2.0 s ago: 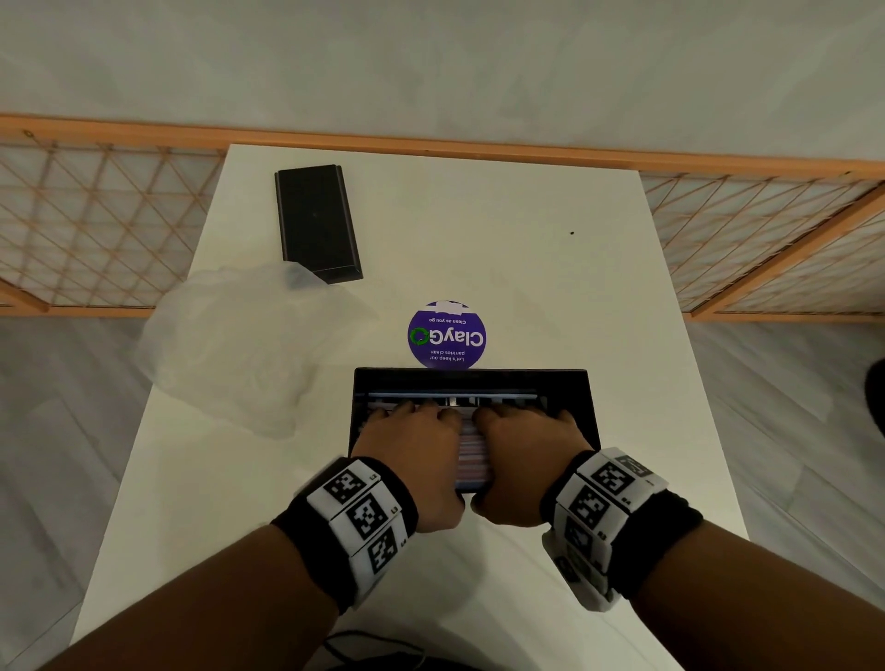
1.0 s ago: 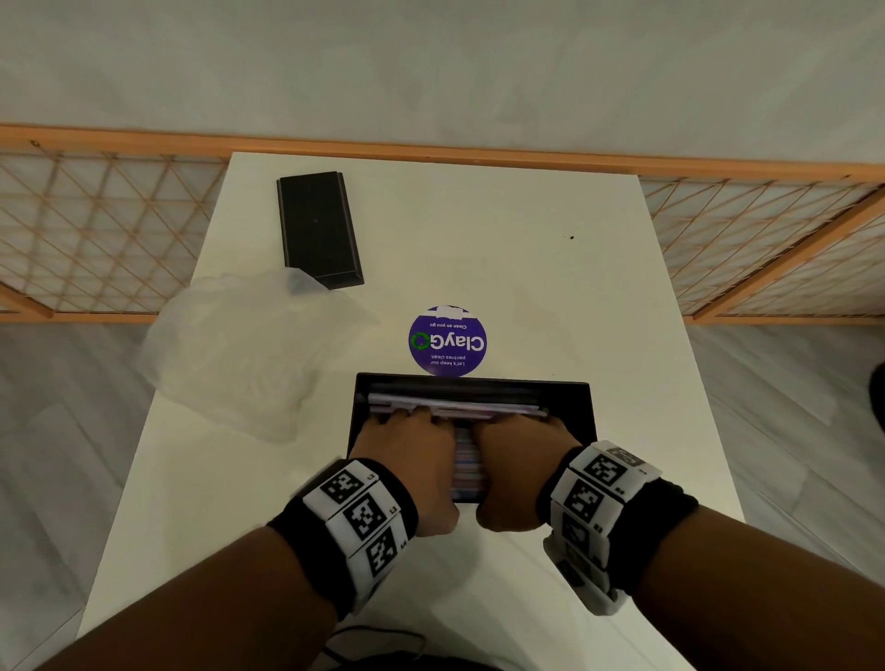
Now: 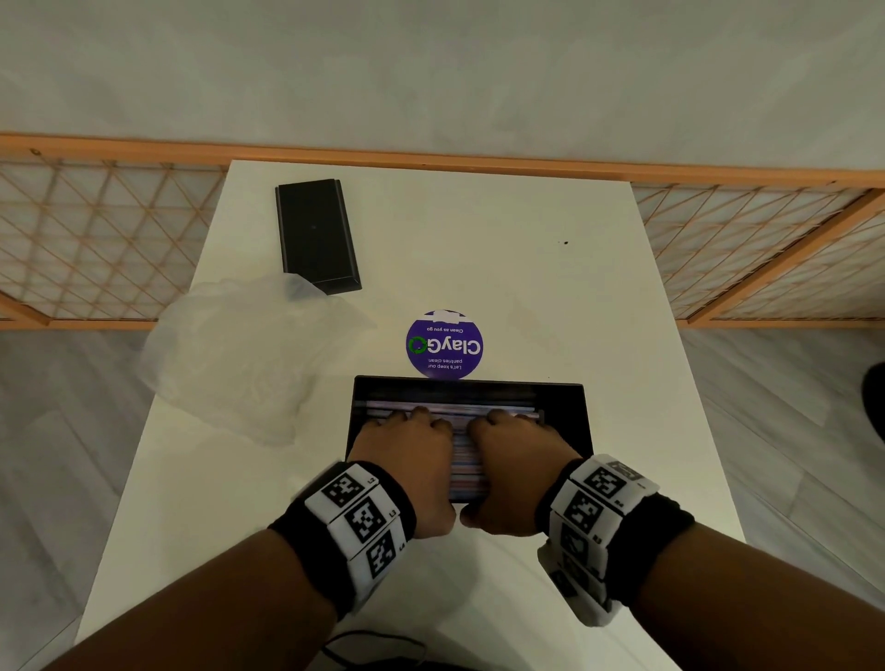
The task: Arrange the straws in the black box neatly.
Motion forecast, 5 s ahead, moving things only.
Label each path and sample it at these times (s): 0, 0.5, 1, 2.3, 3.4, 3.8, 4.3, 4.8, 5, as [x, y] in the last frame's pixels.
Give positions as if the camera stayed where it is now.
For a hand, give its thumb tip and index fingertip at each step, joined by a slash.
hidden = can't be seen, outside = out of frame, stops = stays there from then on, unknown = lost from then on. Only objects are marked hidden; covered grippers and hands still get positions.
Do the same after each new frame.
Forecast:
left hand: [449, 500]/[445, 438] [445, 502]/[451, 441] [445, 501]/[440, 451] [443, 495]/[438, 448] [439, 493]/[443, 452] [440, 498]/[441, 461] [437, 494]/[442, 448] [439, 497]/[437, 458] [440, 499]/[440, 459]
right hand: [458, 516]/[466, 440] [471, 508]/[459, 458] [475, 506]/[472, 467] [489, 509]/[484, 470] [484, 506]/[473, 478] [484, 509]/[474, 476] [486, 507]/[472, 468] [485, 512]/[481, 482] [487, 514]/[477, 483]

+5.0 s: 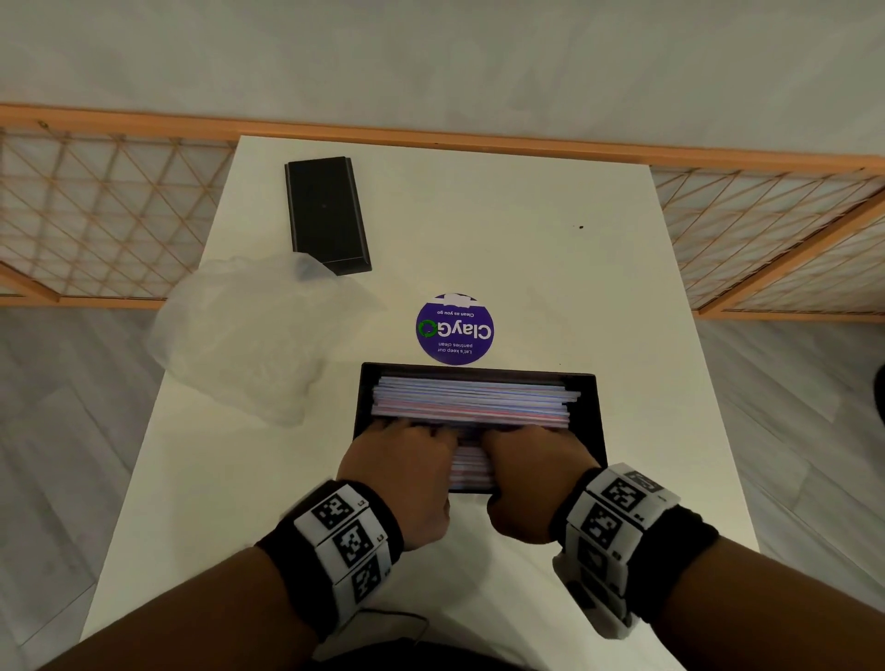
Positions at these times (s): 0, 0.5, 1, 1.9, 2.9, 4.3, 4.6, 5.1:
left hand: [450, 482]/[450, 443] [446, 480]/[444, 442] [446, 487]/[460, 446] [439, 505]/[455, 464] [447, 488]/[440, 464] [444, 490]/[426, 496] [460, 480]/[443, 471] [448, 493]/[441, 356]
right hand: [497, 497]/[487, 467] [494, 495]/[487, 464] [494, 500]/[479, 476] [496, 498]/[481, 467] [494, 498]/[488, 486] [497, 501]/[506, 509] [493, 493]/[502, 495] [450, 502]/[454, 408]

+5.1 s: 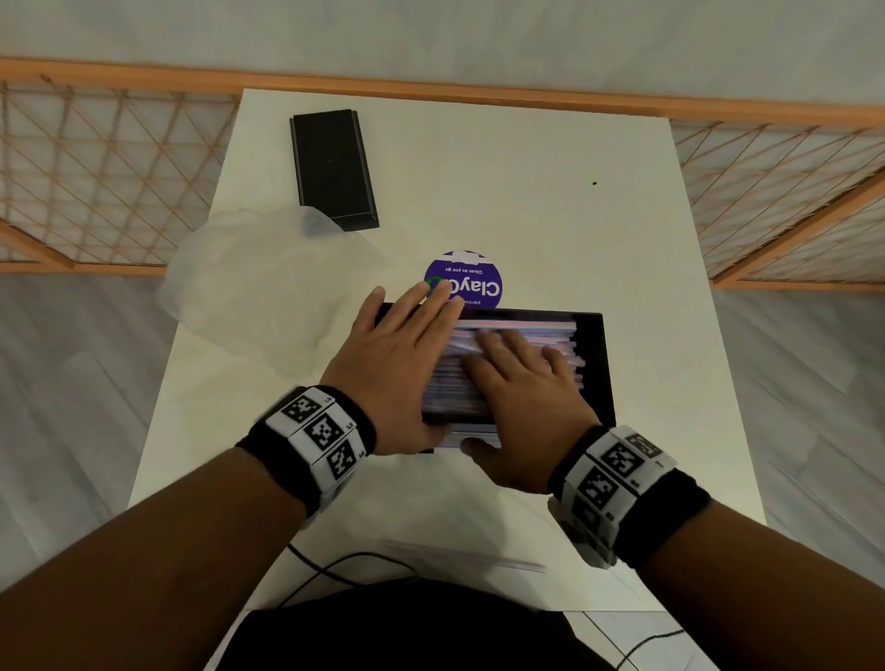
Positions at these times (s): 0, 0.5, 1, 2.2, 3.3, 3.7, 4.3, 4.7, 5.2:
black rectangular box: [488, 368] [497, 346] stops
large pile of pink and blue straws: [474, 368] [484, 343] stops
single pale striped straw: [463, 556] [447, 566] [444, 503] [486, 327] stops
small bundle of striped straws: [467, 436] [467, 436] [467, 436] [467, 436] [468, 428] [466, 426] [461, 418] [455, 418] [440, 439]
left hand: [454, 435]/[448, 303] [469, 330]/[450, 335] [450, 313]/[446, 322] [327, 375]/[343, 374] [400, 416]/[401, 414] [407, 419]/[405, 419] [405, 416]/[402, 413] [395, 407]/[394, 410] [383, 413]/[387, 418]
right hand: [457, 444]/[461, 356] [448, 561]/[454, 515] [453, 504]/[445, 491] [531, 454]/[550, 470] [543, 437]/[539, 434] [537, 431]/[543, 430] [534, 423]/[532, 428] [534, 424]/[528, 427] [512, 432]/[556, 433]

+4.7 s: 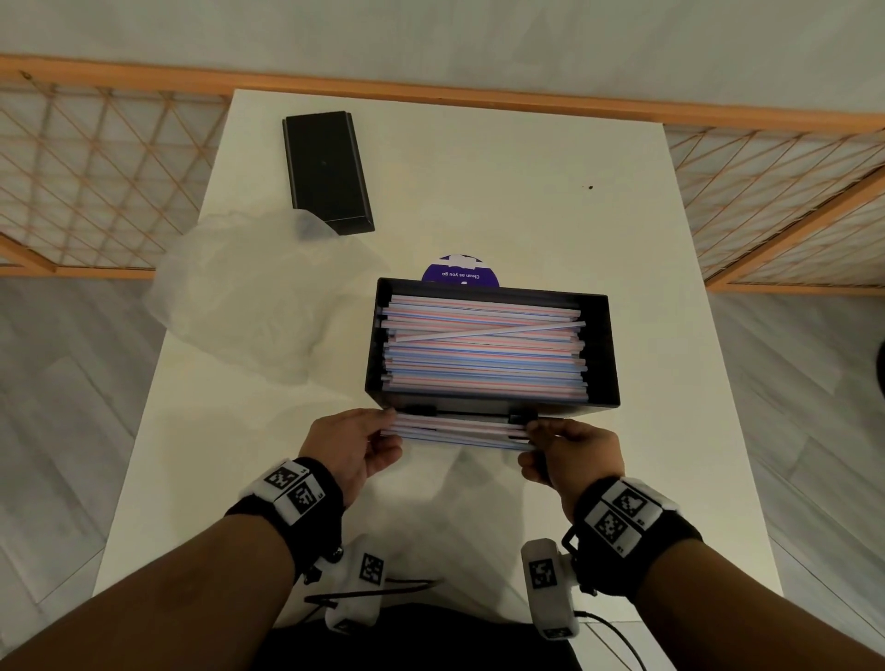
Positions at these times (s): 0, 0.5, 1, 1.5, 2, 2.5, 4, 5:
black rectangular box: [492, 347] [492, 347] [492, 347] [496, 349] [493, 350] [488, 306] [487, 347] [487, 347]
large pile of pink and blue straws: [484, 349] [484, 349] [484, 349] [484, 348] [488, 347] [485, 294] [476, 341] [479, 340]
small bundle of striped straws: [462, 430] [458, 446] [449, 366] hidden hidden hidden hidden hidden
left hand: [393, 415]/[392, 418] [381, 422]/[385, 427] [382, 330]/[388, 340] [403, 291]/[402, 263] [387, 289]/[411, 291] [333, 249]/[413, 286] [445, 264]/[453, 316] [470, 279]/[465, 348]
right hand: [534, 431]/[528, 435] [515, 442]/[558, 441] [474, 396]/[529, 381] [439, 419]/[473, 340] [595, 341]/[610, 340] [620, 254]/[644, 303] [493, 325]/[493, 340] [498, 308]/[494, 319]

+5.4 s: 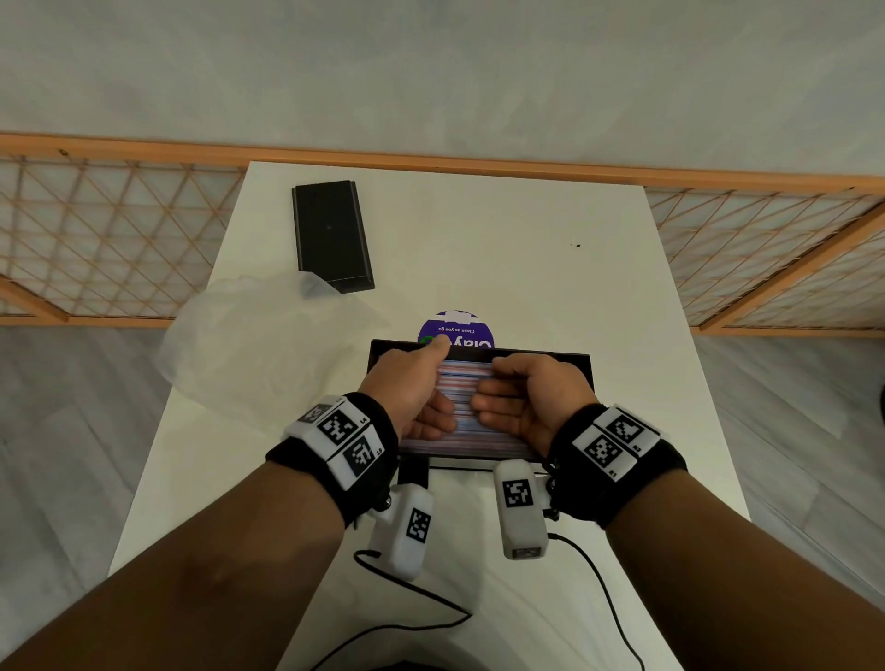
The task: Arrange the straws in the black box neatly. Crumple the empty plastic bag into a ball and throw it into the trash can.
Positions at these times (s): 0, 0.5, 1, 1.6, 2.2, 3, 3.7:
translucent plastic bag: [261, 349] [261, 349] [261, 349] [261, 349] [261, 349] [353, 239] [508, 300]
left hand: [448, 336]/[448, 383] [460, 351]/[456, 407] [462, 355]/[455, 414] [458, 341]/[455, 409] [324, 418]/[285, 357] [387, 275]/[394, 295] [476, 335]/[481, 318]
right hand: [489, 366]/[485, 371] [484, 381]/[489, 398] [484, 385]/[491, 404] [496, 367]/[488, 368] [555, 296]/[552, 317] [451, 327]/[458, 201] [536, 244]/[540, 249]

